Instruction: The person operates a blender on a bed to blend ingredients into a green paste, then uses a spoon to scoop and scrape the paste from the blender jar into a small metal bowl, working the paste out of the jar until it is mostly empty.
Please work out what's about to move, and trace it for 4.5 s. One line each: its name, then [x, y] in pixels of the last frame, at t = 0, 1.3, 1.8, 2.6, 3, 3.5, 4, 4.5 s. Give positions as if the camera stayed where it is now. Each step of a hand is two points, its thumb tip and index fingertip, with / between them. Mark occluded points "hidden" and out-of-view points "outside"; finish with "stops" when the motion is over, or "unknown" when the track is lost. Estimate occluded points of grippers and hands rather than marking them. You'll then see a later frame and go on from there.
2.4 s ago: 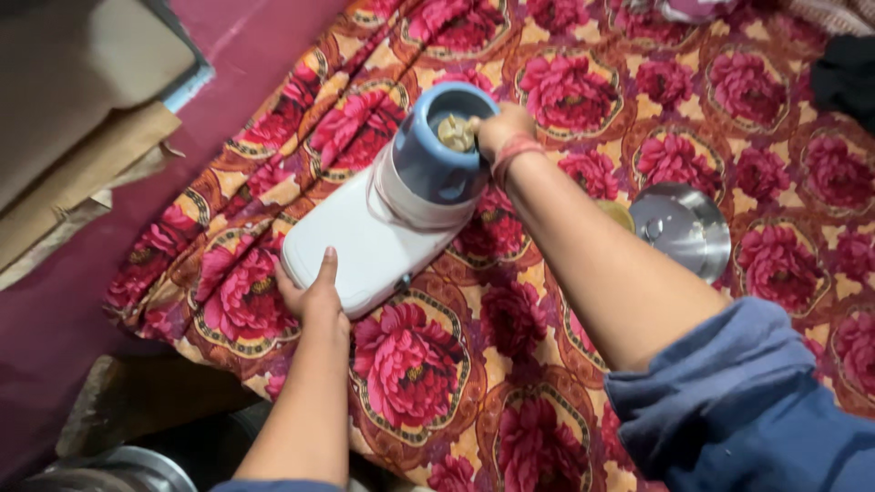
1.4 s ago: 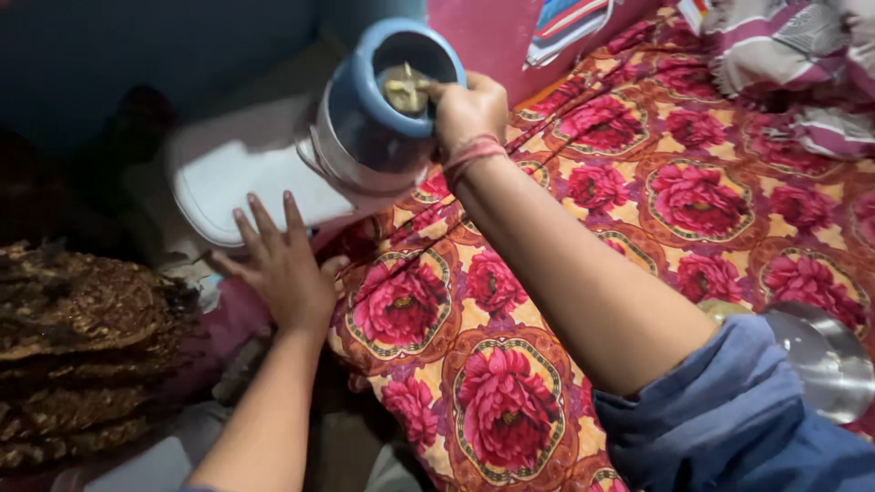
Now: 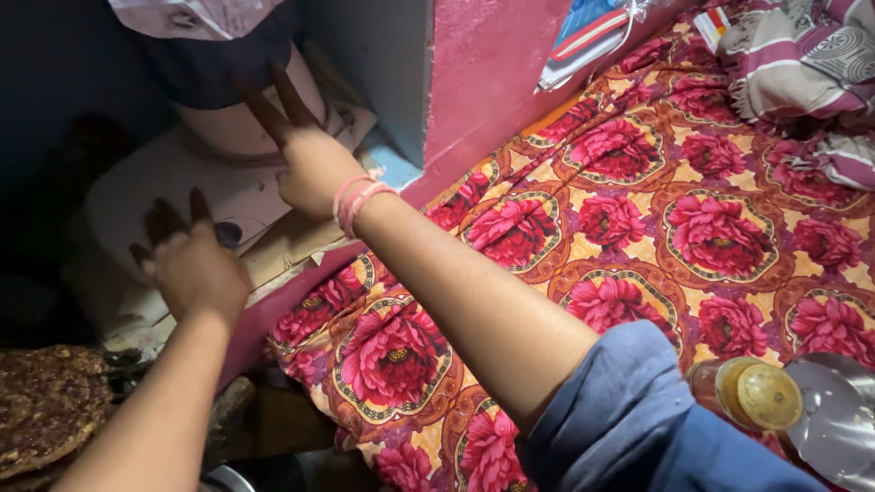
white and blue blender base: [219, 157] [288, 153] [288, 153] hidden hidden hidden hidden hidden
steel blender jar: [716, 387] [716, 387] [716, 387] [729, 404] [714, 402] [643, 360] [651, 352] [651, 352]
translucent domed jar lid: [763, 395] [763, 395] [763, 395] [775, 401] [759, 390] [673, 349] [660, 339] [660, 339]
left hand: [225, 255]/[198, 192] [436, 245]/[426, 207] [647, 297]/[627, 298] [727, 365]/[730, 370] [713, 365]/[726, 368] [635, 322]/[626, 320] [772, 403]/[776, 372] [840, 424]/[824, 407]
right hand: [291, 172]/[244, 80] [523, 279]/[505, 226] [718, 355]/[715, 310] [797, 453]/[807, 422] [764, 433]/[761, 391] [675, 387]/[678, 351] outside/[870, 478] outside

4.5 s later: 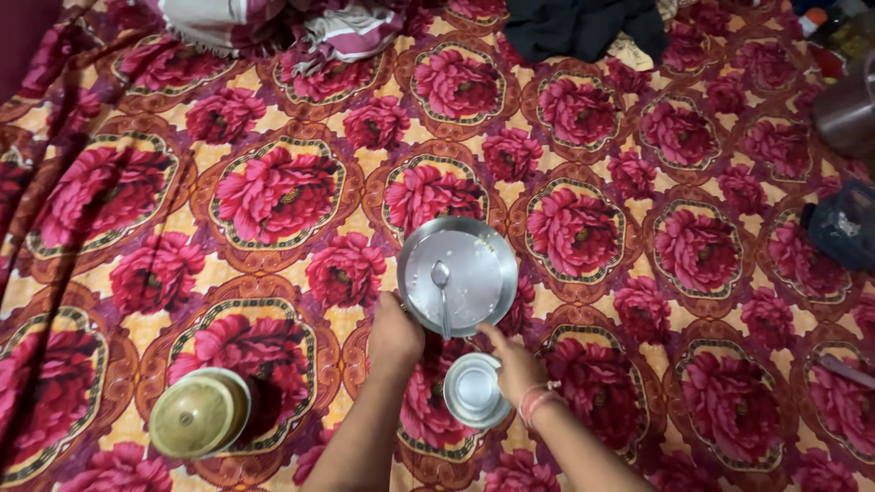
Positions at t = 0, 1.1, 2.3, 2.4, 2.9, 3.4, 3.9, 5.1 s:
steel blender jar: [223, 407] [223, 407] [223, 407] [223, 407] [223, 407] outside [128, 490] outside
translucent domed jar lid: [195, 415] [195, 415] [225, 398] [221, 411] [185, 438] [158, 481] [138, 465] [131, 403]
small steel bowl: [477, 390] [481, 265] [309, 358] [296, 358] [272, 374] [196, 416] stops
left hand: [410, 310]/[398, 302] [429, 315]/[419, 317] [244, 421]/[207, 365] [243, 453]/[200, 371] [191, 491]/[150, 405] outside/[120, 450] [151, 488]/[67, 451] [58, 408]/[104, 391]
right hand: [504, 367]/[484, 328] [509, 276]/[482, 243] [341, 358]/[340, 320] [328, 364]/[331, 324] [315, 393]/[316, 350] outside/[202, 433] outside/[157, 431] [461, 319]/[468, 316]

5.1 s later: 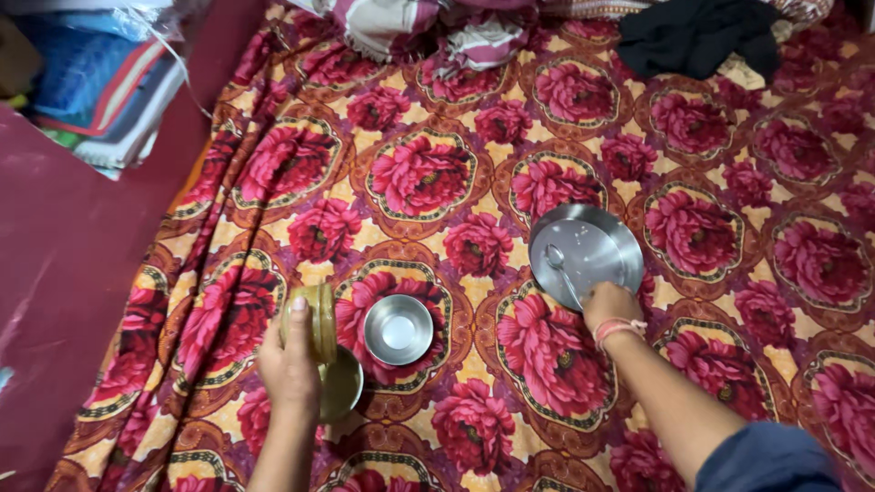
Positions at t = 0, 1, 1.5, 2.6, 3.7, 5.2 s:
translucent domed jar lid: [313, 324] [296, 318] [287, 344] [318, 337] [309, 328] [310, 319]
steel spoon: [563, 273] [551, 291] [373, 332] [294, 356] [309, 346] [336, 348]
left hand: [293, 303]/[308, 304] [233, 313]/[277, 291] [202, 339]/[268, 314] [242, 324]/[297, 305] [230, 321]/[291, 299] [233, 308]/[296, 283]
right hand: [583, 296]/[587, 295] [553, 326]/[568, 319] [414, 357]/[384, 330] [349, 382]/[309, 342] [360, 363]/[313, 337] [416, 373]/[370, 340]

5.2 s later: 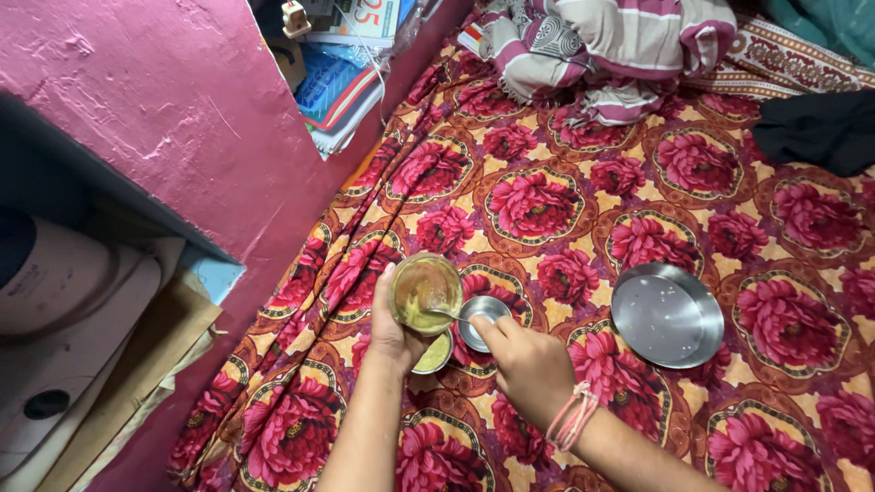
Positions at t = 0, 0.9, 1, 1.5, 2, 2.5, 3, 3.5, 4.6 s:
translucent domed jar lid: [425, 292] [440, 277] [440, 279] [424, 282] [438, 280] [445, 284] [400, 280] [413, 282] [460, 271]
steel spoon: [447, 313] [462, 275] [456, 273] [460, 293] [453, 300] [470, 310] [503, 324] [501, 321] [476, 275]
left hand: [387, 264]/[429, 260] [397, 257]/[448, 255] [398, 257]/[448, 257] [391, 250]/[432, 258] [416, 255]/[418, 254] [418, 259]/[439, 260] [362, 265]/[393, 255] [375, 264]/[412, 256] [428, 245]/[457, 246]
right hand: [500, 350]/[474, 314] [490, 293]/[481, 281] [482, 294]/[471, 283] [504, 322]/[476, 291] [494, 323]/[474, 299] [502, 328]/[483, 315] [536, 354]/[520, 328] [531, 349]/[518, 326] [508, 313]/[496, 279]

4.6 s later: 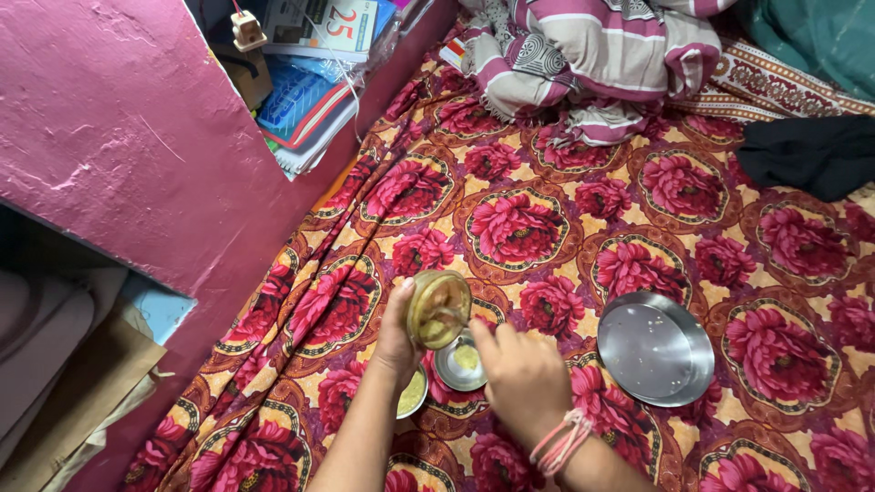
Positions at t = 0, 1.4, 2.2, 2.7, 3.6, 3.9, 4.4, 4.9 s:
translucent domed jar lid: [439, 309] [417, 301] [417, 303] [419, 301] [411, 307] [429, 314] [427, 316] [388, 315]
steel spoon: [455, 318] [432, 323] [422, 297] [435, 281] [434, 341] [453, 304] [444, 345] [473, 348]
left hand: [405, 282]/[437, 281] [374, 269]/[429, 267] [375, 272]/[427, 273] [378, 272]/[430, 270] [373, 271]/[425, 279] [398, 279]/[424, 266] [404, 288]/[409, 267] [352, 297]/[388, 288]
right hand: [490, 361]/[478, 323] [482, 352]/[461, 319] [473, 338]/[446, 295] [478, 310]/[465, 284] [489, 363]/[453, 336] [508, 350]/[479, 308] [471, 356]/[456, 344] [507, 373]/[494, 356]

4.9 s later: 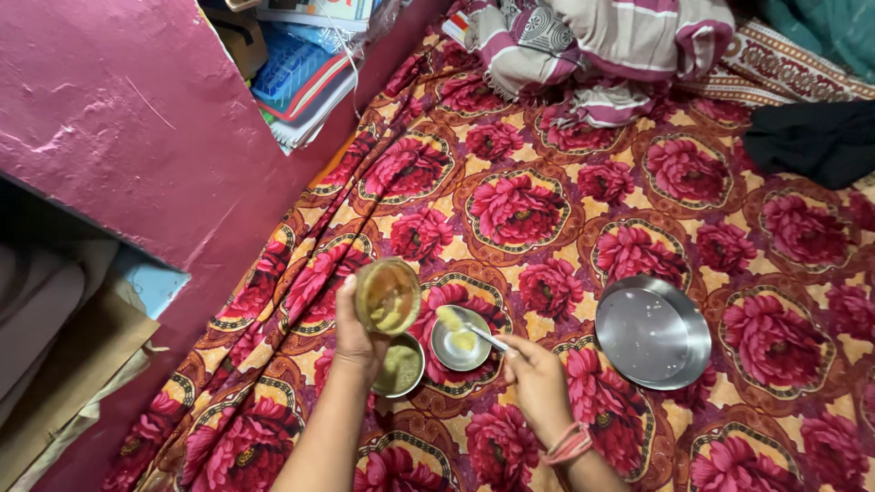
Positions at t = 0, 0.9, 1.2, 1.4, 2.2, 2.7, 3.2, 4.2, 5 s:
translucent domed jar lid: [387, 295] [431, 305] [433, 295] [429, 297] [395, 294] [398, 293] [414, 286] stops
steel spoon: [473, 329] [456, 295] [454, 322] [450, 330] [479, 338] [484, 323] [440, 292] [437, 317] [441, 319]
left hand: [351, 276]/[387, 267] [405, 277]/[413, 265] [417, 274]/[411, 255] [417, 276]/[408, 256] [356, 271]/[391, 263] [359, 270]/[393, 262] [375, 264]/[413, 259] [394, 268]/[410, 252] [403, 262]/[403, 254]
right hand: [507, 354]/[495, 338] [486, 330]/[467, 296] [477, 353]/[463, 322] [472, 338]/[459, 324] [512, 369]/[497, 344] [509, 356]/[498, 330] [482, 323]/[468, 301] [472, 339]/[453, 324] [469, 322]/[456, 316]

